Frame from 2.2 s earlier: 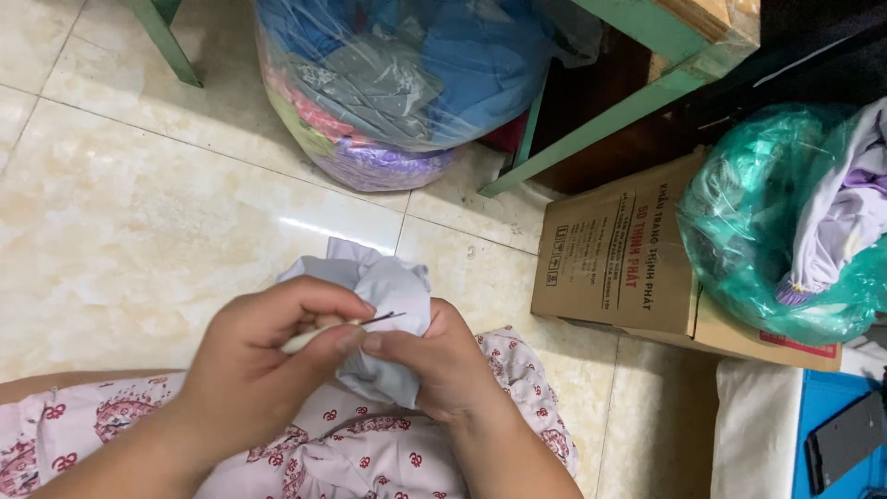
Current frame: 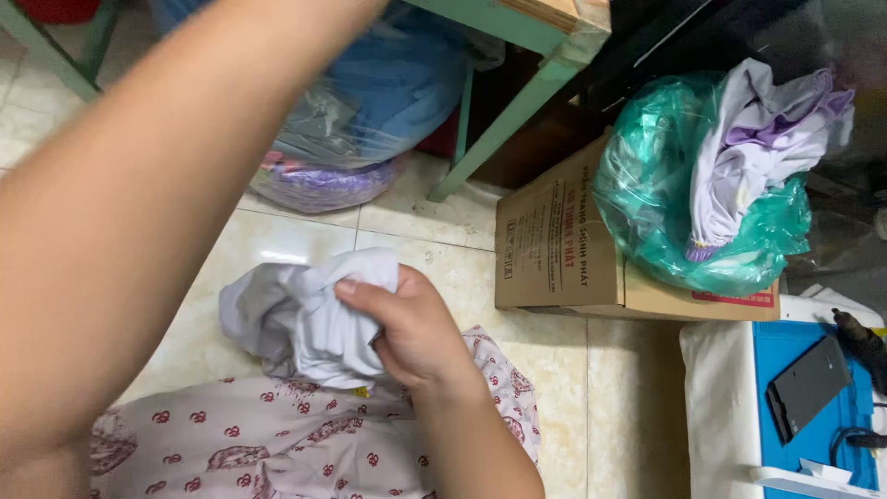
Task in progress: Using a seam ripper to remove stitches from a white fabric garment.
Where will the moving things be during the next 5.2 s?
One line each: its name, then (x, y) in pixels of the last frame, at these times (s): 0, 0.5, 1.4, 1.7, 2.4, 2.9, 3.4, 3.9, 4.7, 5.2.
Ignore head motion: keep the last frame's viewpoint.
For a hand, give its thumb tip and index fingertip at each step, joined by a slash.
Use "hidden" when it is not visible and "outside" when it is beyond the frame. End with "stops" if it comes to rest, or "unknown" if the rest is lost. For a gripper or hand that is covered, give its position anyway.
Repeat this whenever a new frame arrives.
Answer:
white fabric garment: (312, 316) (298, 346) (319, 337) (312, 327) stops
cream-handled seam ripper: hidden (236, 313) hidden hidden hidden hidden hidden hidden (235, 363) (257, 356)
left hand: (409, 21)/(358, 47) (276, 309)/(270, 325) (244, 393)/(274, 357) (250, 383)/(273, 349) (251, 375)/(274, 345) (256, 376)/(284, 347) (251, 372)/(272, 343) (253, 372)/(274, 341) (277, 358)/(297, 349) (255, 365)/(279, 342)
right hand: (335, 290)/(336, 287) (297, 335)/(288, 327) (331, 343)/(323, 334) (331, 346)/(333, 349) (333, 340)/(333, 341) (327, 345)/(330, 346) (330, 340)/(332, 343) (325, 339)/(338, 348) (333, 337)/(330, 333) (333, 332)/(333, 335)

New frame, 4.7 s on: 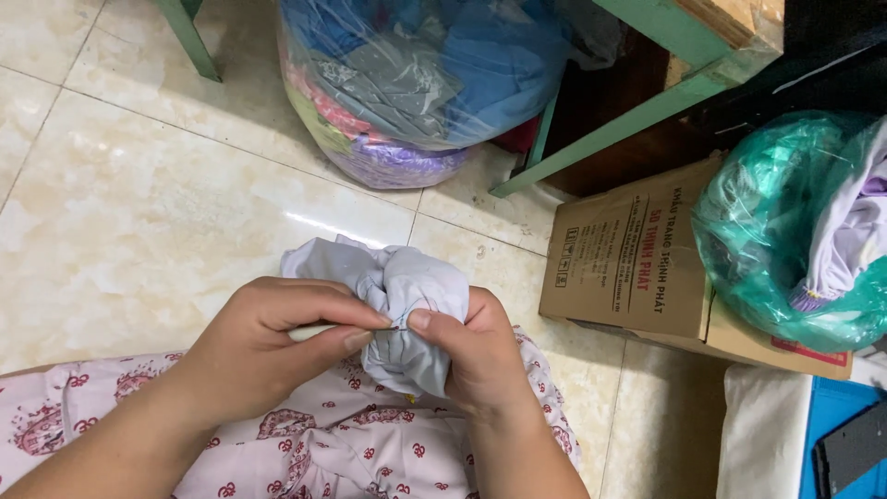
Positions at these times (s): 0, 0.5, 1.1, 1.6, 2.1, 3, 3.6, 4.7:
cream-handled seam ripper: (326, 330) (348, 327) (374, 323) (381, 322) (377, 321) (326, 325) hidden (381, 325)
left hand: (365, 332)/(386, 326) (346, 336)/(374, 316) (355, 331)/(381, 319) (347, 338)/(373, 318) (340, 335)/(372, 315) (362, 330)/(369, 311) (347, 360)/(378, 328) (345, 354)/(373, 319)
right hand: (413, 318)/(405, 313) (413, 314)/(408, 316) (411, 317)/(402, 312) (412, 320)/(409, 317) (409, 321)/(417, 330) (393, 331)/(392, 323) (410, 325)/(393, 289) (408, 324)/(399, 288)

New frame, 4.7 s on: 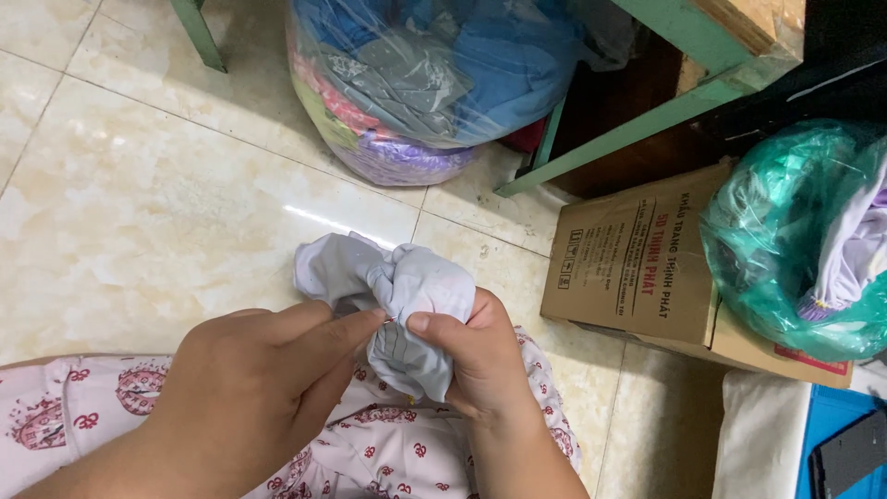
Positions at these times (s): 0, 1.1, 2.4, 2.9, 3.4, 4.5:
cream-handled seam ripper: (385, 323) (385, 327) (360, 333) (348, 327) hidden (327, 331)
left hand: (349, 352)/(378, 317) (361, 340)/(393, 321) (383, 342)/(391, 324) (368, 337)/(384, 315) (346, 346)/(379, 325) (362, 342)/(379, 332)
right hand: (412, 322)/(402, 286) (415, 324)/(404, 293) (405, 330)/(406, 322) (411, 318)/(400, 299) (416, 317)/(398, 291) (415, 325)/(401, 305)

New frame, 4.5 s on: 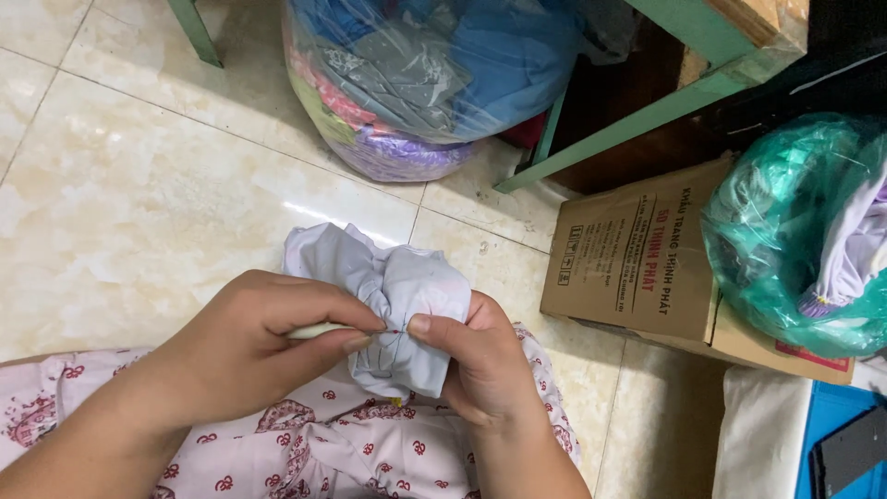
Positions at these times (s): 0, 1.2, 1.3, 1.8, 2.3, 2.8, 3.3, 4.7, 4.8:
cream-handled seam ripper: (327, 330) (355, 327) (364, 326) (373, 336) (346, 323) (351, 324) (381, 323) stops
left hand: (362, 341)/(379, 331) (370, 331)/(373, 318) (364, 328)/(368, 319) (348, 317)/(364, 315) (358, 326)/(365, 296) (355, 335)/(355, 309) (341, 345)/(370, 322) (354, 339)/(375, 319) (356, 338)/(380, 318)
right hand: (415, 324)/(401, 304) (395, 325)/(391, 316) (397, 325)/(395, 316) (391, 322)/(392, 314) (396, 322)/(393, 307) (404, 318)/(393, 297) (410, 316)/(395, 291) stops

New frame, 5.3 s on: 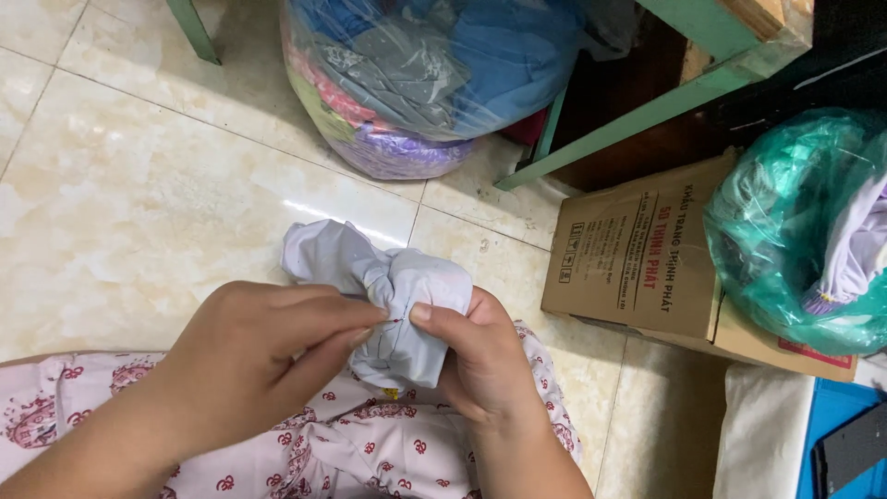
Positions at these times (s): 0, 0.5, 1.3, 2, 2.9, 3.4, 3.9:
white fabric garment: (391, 298) (392, 297) (395, 297) (391, 296) (395, 295) (394, 293) (399, 282)
cream-handled seam ripper: (383, 323) (383, 321) (331, 326) (336, 308) (347, 334) (369, 338) (379, 339)
left hand: (355, 336)/(384, 316) (353, 335)/(376, 315) (368, 328)/(381, 318) (362, 308)/(359, 313) (340, 328)/(367, 309) (366, 343)/(361, 320) (366, 364)/(390, 306)
right hand: (416, 313)/(400, 294) (416, 309)/(401, 291) (413, 312)/(399, 291) (390, 327)/(386, 315) (401, 316)/(392, 304) (390, 327)/(398, 325) (430, 302)/(416, 266)

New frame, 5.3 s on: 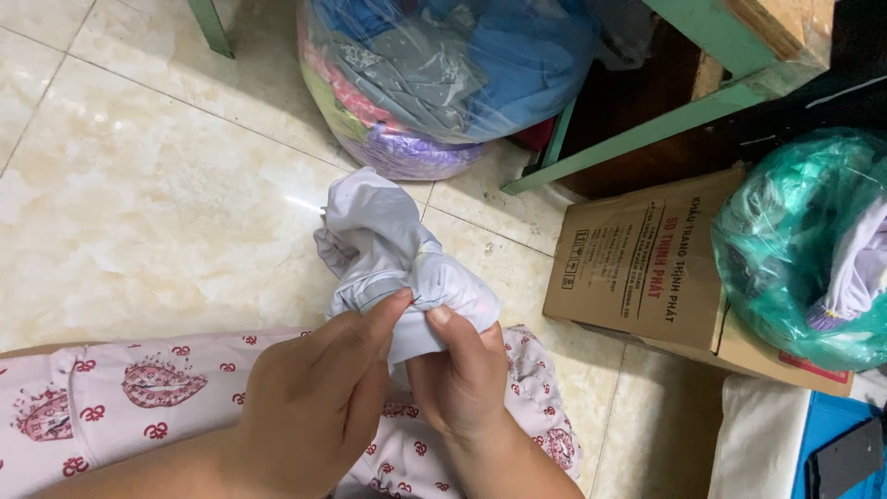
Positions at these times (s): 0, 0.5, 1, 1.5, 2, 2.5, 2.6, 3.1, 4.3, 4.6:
white fabric garment: (402, 274) (408, 277) (407, 284) (406, 284) (409, 284) (413, 299) stops
left hand: (368, 355)/(401, 304) (376, 364)/(408, 312) (373, 370)/(406, 312) (379, 366)/(409, 315) (384, 355)/(416, 313) (379, 366)/(423, 324) (377, 367)/(423, 327) (373, 369)/(419, 325) (372, 370)/(419, 332) (381, 372)/(422, 335)
right hand: (437, 310)/(428, 275) (443, 310)/(427, 277) (444, 311)/(424, 270) (445, 314)/(424, 270) (448, 314)/(419, 280) (455, 316)/(421, 259) (454, 318)/(415, 263) (453, 320)/(418, 267) (451, 322)/(413, 262) (446, 325)/(401, 269)

